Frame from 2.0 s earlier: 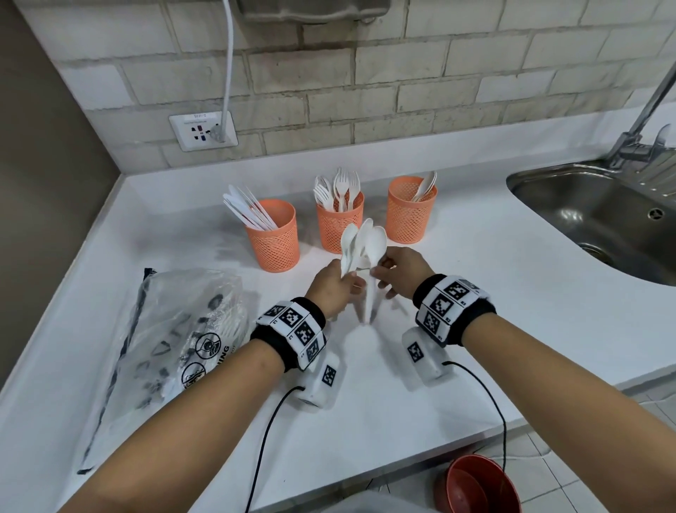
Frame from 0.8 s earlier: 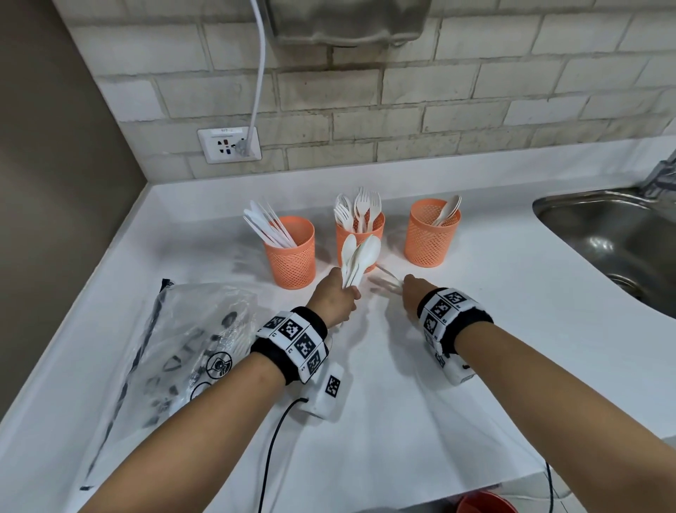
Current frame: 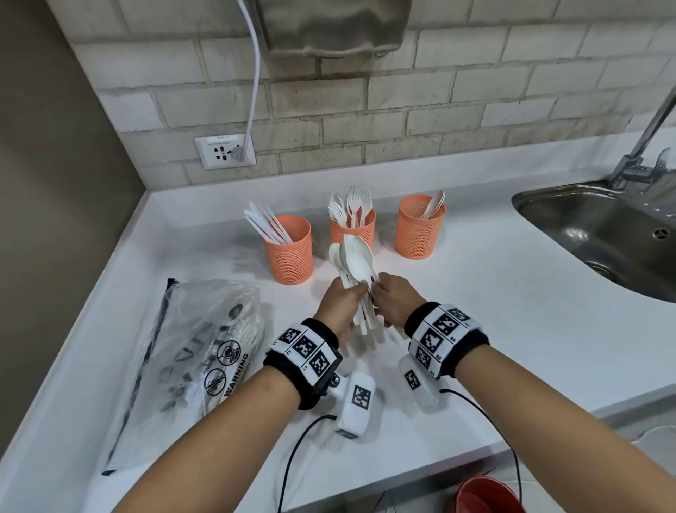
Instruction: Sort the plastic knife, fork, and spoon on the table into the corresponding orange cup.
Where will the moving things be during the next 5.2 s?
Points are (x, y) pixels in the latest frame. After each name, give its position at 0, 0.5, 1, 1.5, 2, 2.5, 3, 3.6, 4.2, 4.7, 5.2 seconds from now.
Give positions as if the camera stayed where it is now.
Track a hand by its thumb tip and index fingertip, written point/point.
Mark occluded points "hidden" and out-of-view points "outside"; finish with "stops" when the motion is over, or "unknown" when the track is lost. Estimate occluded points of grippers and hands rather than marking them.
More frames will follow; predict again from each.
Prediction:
bunch of white plastic spoons: (356, 271) (338, 274) (321, 270) (346, 247) (380, 234) (380, 232) (370, 227) (375, 223) (392, 210) (386, 213) (388, 220)
left hand: (364, 286)/(375, 281) (346, 275)/(349, 274) (332, 275)/(332, 266) (344, 237)/(346, 234) (383, 236)/(392, 237) (372, 210)/(356, 196) (381, 216)/(358, 191) (377, 211)/(365, 197) (358, 218)/(349, 193) (352, 197)/(365, 201) (392, 223)/(387, 186)
right hand: (372, 283)/(369, 297) (367, 297)/(363, 291) (349, 284)/(354, 295) (363, 263)/(365, 267) (387, 244)/(377, 251) (384, 252)/(380, 250) (385, 242)/(376, 232) (383, 236)/(380, 240) (395, 227)/(388, 229) (388, 231)/(382, 227) (395, 238)/(384, 232)

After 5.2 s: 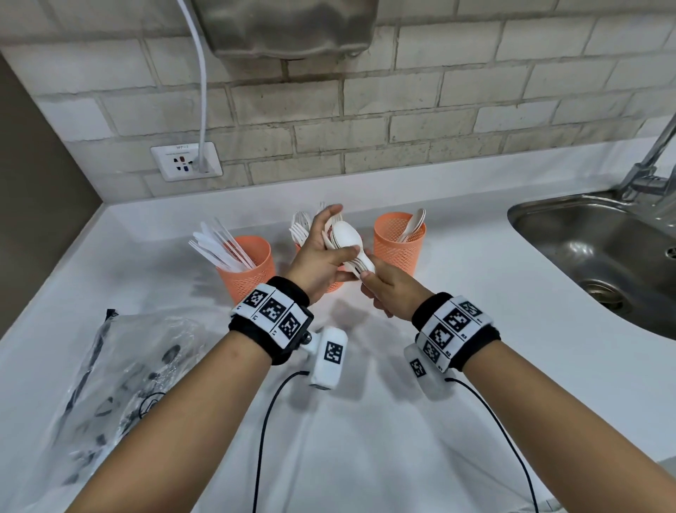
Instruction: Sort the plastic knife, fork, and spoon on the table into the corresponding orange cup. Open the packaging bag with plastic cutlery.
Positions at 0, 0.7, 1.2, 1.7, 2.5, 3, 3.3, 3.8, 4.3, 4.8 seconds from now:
bunch of white plastic spoons: (352, 249) hidden hidden hidden (417, 226) stops
clear zip bag of cutlery: (121, 389) (121, 389) (121, 389) (121, 389) (121, 389) (121, 389) (141, 404) (199, 380) (276, 367) (302, 351)

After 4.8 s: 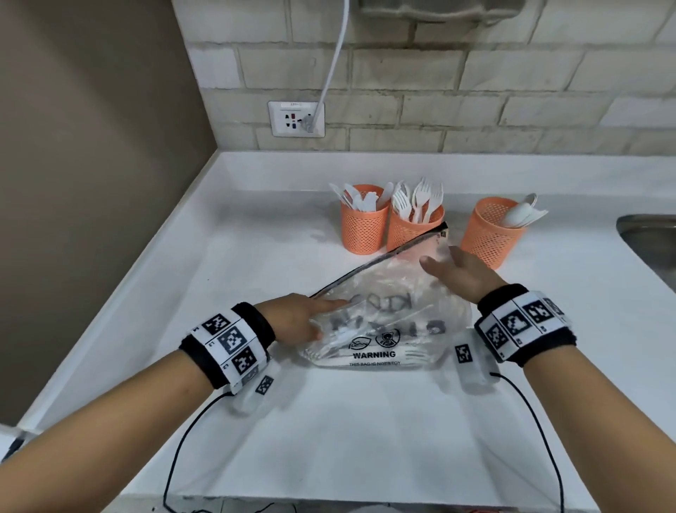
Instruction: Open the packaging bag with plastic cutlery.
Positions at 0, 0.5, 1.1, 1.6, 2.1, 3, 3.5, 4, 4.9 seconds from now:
clear zip bag of cutlery: (382, 312) (402, 298) (424, 293) (407, 291) (390, 306) (385, 301) (387, 298) (392, 291) (420, 294)
left hand: (321, 334)/(345, 302) (375, 272)/(393, 243) (455, 224)/(457, 213) (352, 256)/(343, 256) (396, 264)/(401, 253) (386, 233)/(382, 239) (383, 228)/(378, 236) (347, 203)/(349, 209) (395, 249)/(407, 218)
right hand: (419, 257)/(438, 247) (462, 233)/(452, 236) (469, 226)/(464, 230) (498, 232)/(492, 228) (410, 252)/(396, 244) (385, 234)/(382, 234) (385, 235)/(392, 238) (430, 240)/(432, 243) (508, 230)/(494, 220)

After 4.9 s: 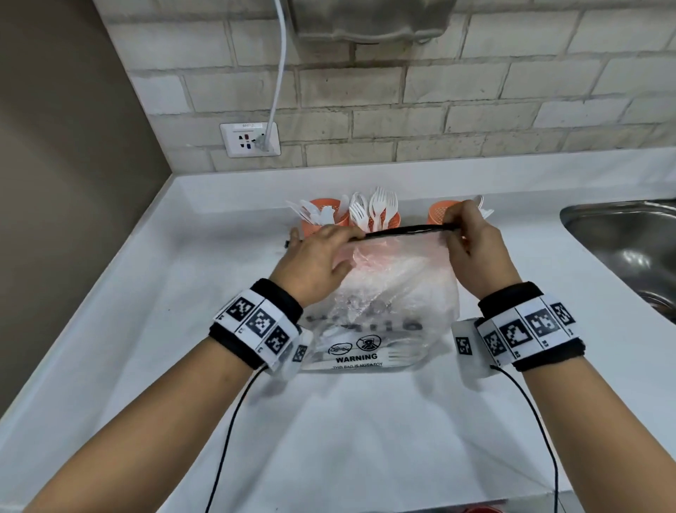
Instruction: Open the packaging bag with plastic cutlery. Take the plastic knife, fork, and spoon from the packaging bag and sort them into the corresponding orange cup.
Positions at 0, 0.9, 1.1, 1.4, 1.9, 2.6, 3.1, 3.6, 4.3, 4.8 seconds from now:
clear zip bag of cutlery: (380, 301) (362, 309) (362, 315) (354, 313) (356, 314) (361, 315) (360, 321) (348, 329) (344, 331) (334, 322)
left hand: (353, 260)/(361, 229) (354, 241)/(345, 223) (356, 310)/(351, 224) (351, 317)/(374, 301) (341, 348)/(353, 283) (342, 326)/(349, 300) (355, 336)/(349, 312) (372, 339)/(355, 323) (357, 342)/(345, 332) (338, 327)/(325, 325)
right hand: (455, 232)/(442, 224) (403, 264)/(420, 296) (389, 296)/(387, 288) (374, 307)/(386, 315) (409, 309)/(391, 266) (413, 306)/(391, 286) (409, 315)/(386, 285) (389, 325)/(359, 286) (390, 325)/(364, 302) (381, 325)/(365, 295)

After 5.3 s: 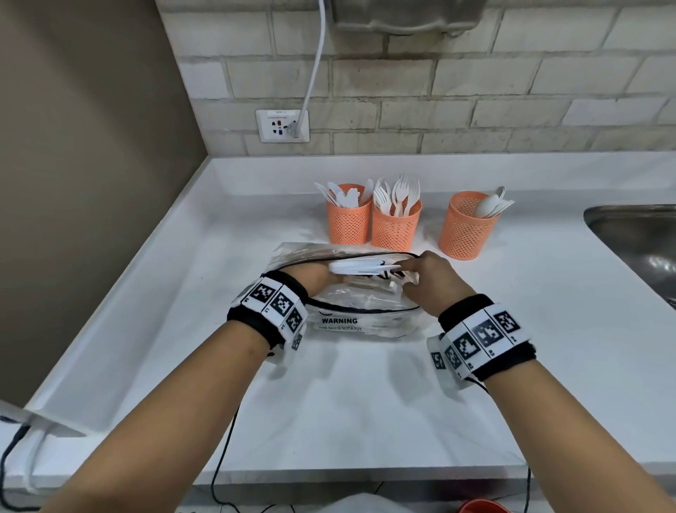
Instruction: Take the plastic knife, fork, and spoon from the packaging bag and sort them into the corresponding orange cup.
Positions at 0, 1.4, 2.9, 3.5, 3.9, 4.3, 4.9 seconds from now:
clear zip bag of cutlery: (357, 294) (385, 292) stops
bunch of white plastic knives: (359, 267) (373, 237) (339, 213) (344, 192) (352, 189) (358, 194) (353, 197)
left hand: (352, 275)/(354, 258) (389, 254)/(399, 258) (359, 215)/(368, 221) (365, 193)/(377, 186) (371, 200)/(378, 187) (366, 195)/(371, 185) (364, 202)/(366, 196)
right hand: (406, 284)/(391, 266) (388, 228)/(391, 199) (405, 265)/(391, 265) (365, 241)/(366, 212) (370, 236)/(369, 230) (382, 231)/(378, 239) (380, 219)/(370, 220)

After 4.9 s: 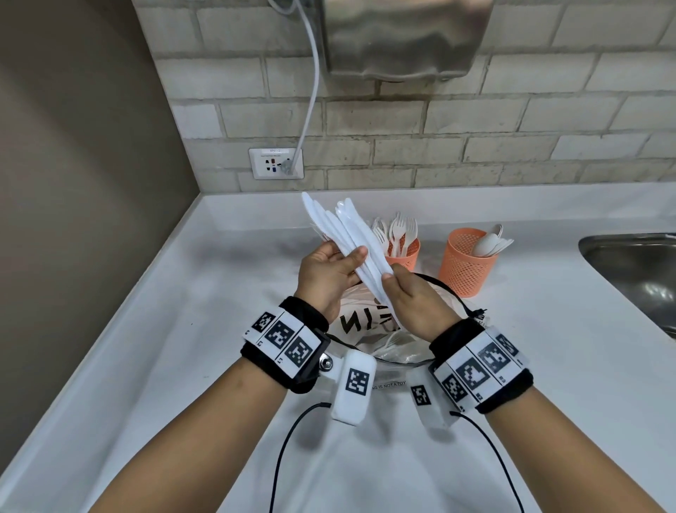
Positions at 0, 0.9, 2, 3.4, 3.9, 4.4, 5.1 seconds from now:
clear zip bag of cutlery: (382, 338) (382, 338) (382, 338) (380, 341) (382, 343) (379, 342) (400, 339)
bunch of white plastic knives: (352, 245) (343, 245) (283, 180) (353, 228) (349, 239) stops
orange mesh cup of knives: (346, 250) (346, 250) (346, 250) (346, 250) (354, 231) (345, 251) (337, 267)
left hand: (363, 250)/(365, 242) (363, 255)/(369, 247) (290, 171)/(292, 171) (348, 205)/(353, 218) (310, 223)/(325, 231) (334, 255)/(335, 252) (377, 279)/(387, 279)
right hand: (380, 267)/(369, 267) (369, 277)/(364, 280) (428, 208)/(417, 205) (404, 279)/(389, 280) (408, 281)/(391, 284) (406, 282)/(390, 282) (444, 285)/(436, 275)

